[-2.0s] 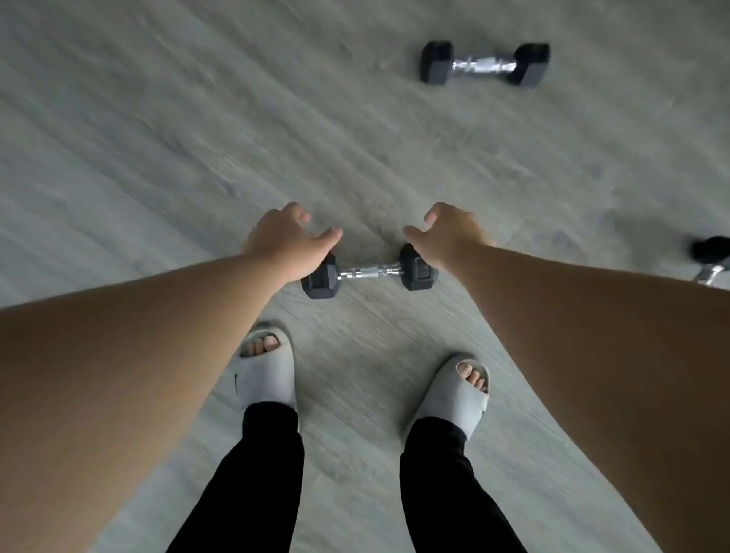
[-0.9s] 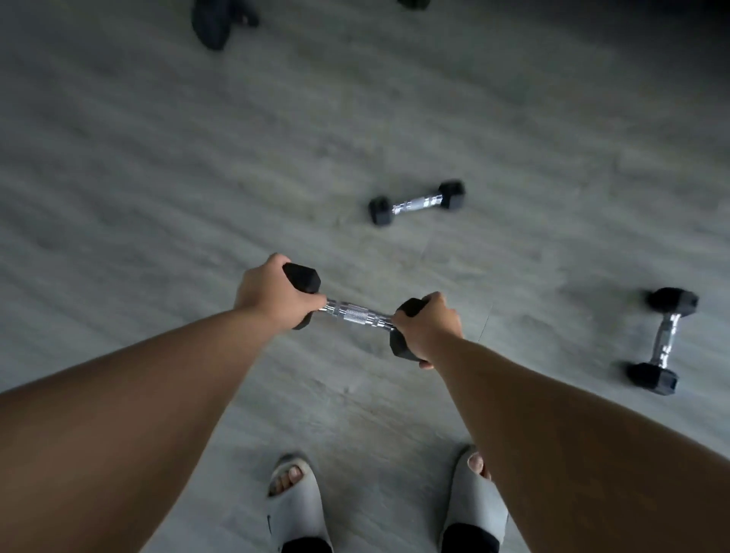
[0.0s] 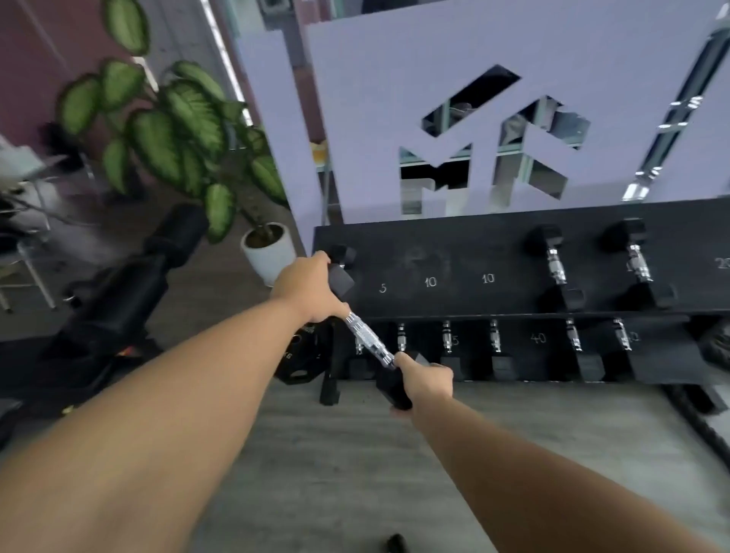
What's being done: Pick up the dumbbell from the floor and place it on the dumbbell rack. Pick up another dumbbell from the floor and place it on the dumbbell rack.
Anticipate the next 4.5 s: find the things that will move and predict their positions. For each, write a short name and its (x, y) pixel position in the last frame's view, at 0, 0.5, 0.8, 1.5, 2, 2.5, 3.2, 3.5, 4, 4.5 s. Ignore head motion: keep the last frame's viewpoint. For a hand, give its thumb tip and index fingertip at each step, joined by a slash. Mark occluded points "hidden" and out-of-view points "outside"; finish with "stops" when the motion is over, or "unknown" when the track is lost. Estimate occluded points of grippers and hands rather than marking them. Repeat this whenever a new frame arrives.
medium black hex dumbbell: (368, 339) (454, 263) (487, 249) (493, 274) stops
left hand: (350, 313)/(327, 272) (449, 242)/(443, 209) (480, 233)/(482, 209) (485, 256)/(495, 235) (480, 247)/(486, 234) (460, 247)/(451, 243) (351, 324)/(339, 318) (276, 452)/(263, 440) outside (329, 546)/outside
right hand: (390, 361)/(414, 371) (467, 281)/(469, 295) (490, 268)/(495, 283) (495, 291)/(513, 309) (501, 270)/(513, 274) (532, 263)/(534, 262) (461, 302)/(464, 295) (388, 433)/(395, 428) (374, 525)/(379, 511) (377, 528)/(382, 520)

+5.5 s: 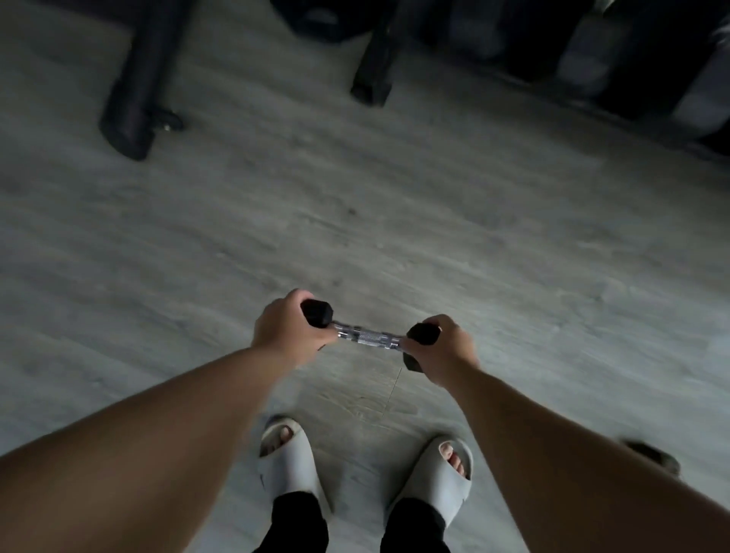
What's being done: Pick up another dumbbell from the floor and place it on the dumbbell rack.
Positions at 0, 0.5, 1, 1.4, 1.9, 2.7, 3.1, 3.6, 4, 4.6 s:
small black hex dumbbell: (367, 336) hidden hidden hidden outside outside stops

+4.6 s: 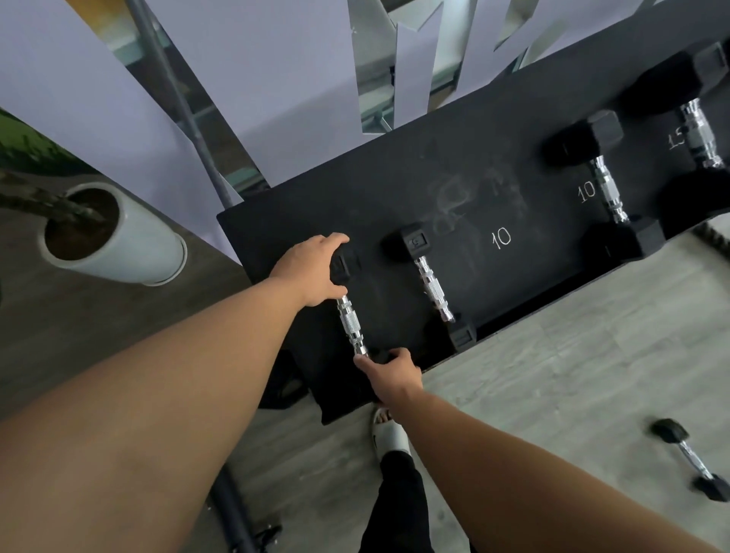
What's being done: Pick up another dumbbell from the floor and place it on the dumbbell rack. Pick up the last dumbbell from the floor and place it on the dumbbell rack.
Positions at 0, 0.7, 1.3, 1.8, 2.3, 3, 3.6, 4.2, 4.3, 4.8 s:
medium black hex dumbbell: (350, 323) (399, 280) (510, 236) stops
left hand: (345, 290)/(343, 239) (386, 239)/(378, 181) (507, 197)/(498, 157) (501, 180)/(485, 157) (493, 88)/(459, 86) outside outside outside outside outside
right hand: (358, 356)/(388, 356) (416, 311)/(437, 312) (539, 262)/(554, 260) (558, 232)/(560, 224) (655, 78)/(638, 80) outside outside outside outside outside

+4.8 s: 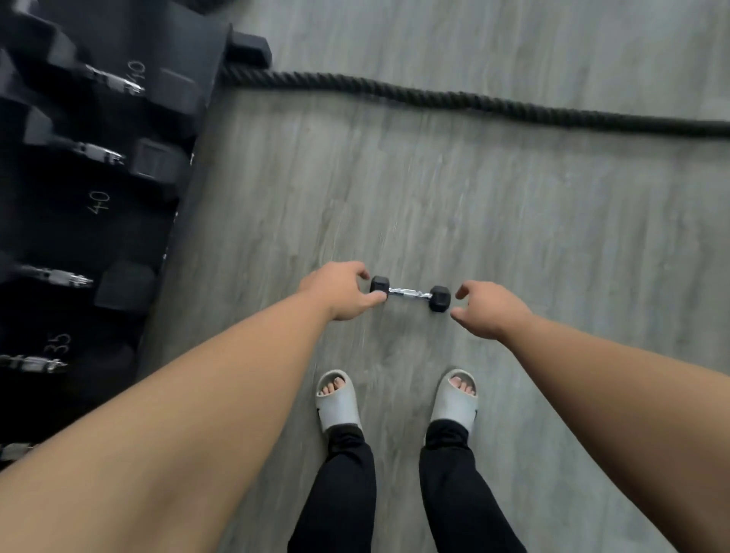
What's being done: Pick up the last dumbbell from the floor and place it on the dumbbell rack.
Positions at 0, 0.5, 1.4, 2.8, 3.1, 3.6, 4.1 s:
small black hex dumbbell: (409, 293) (411, 294) (327, 173) outside outside outside outside
left hand: (390, 291)/(370, 277) (399, 291)/(378, 275) (288, 151)/(244, 120) unknown
right hand: (452, 307)/(457, 300) (428, 295)/(441, 287) (361, 177)/(386, 170) outside outside outside outside

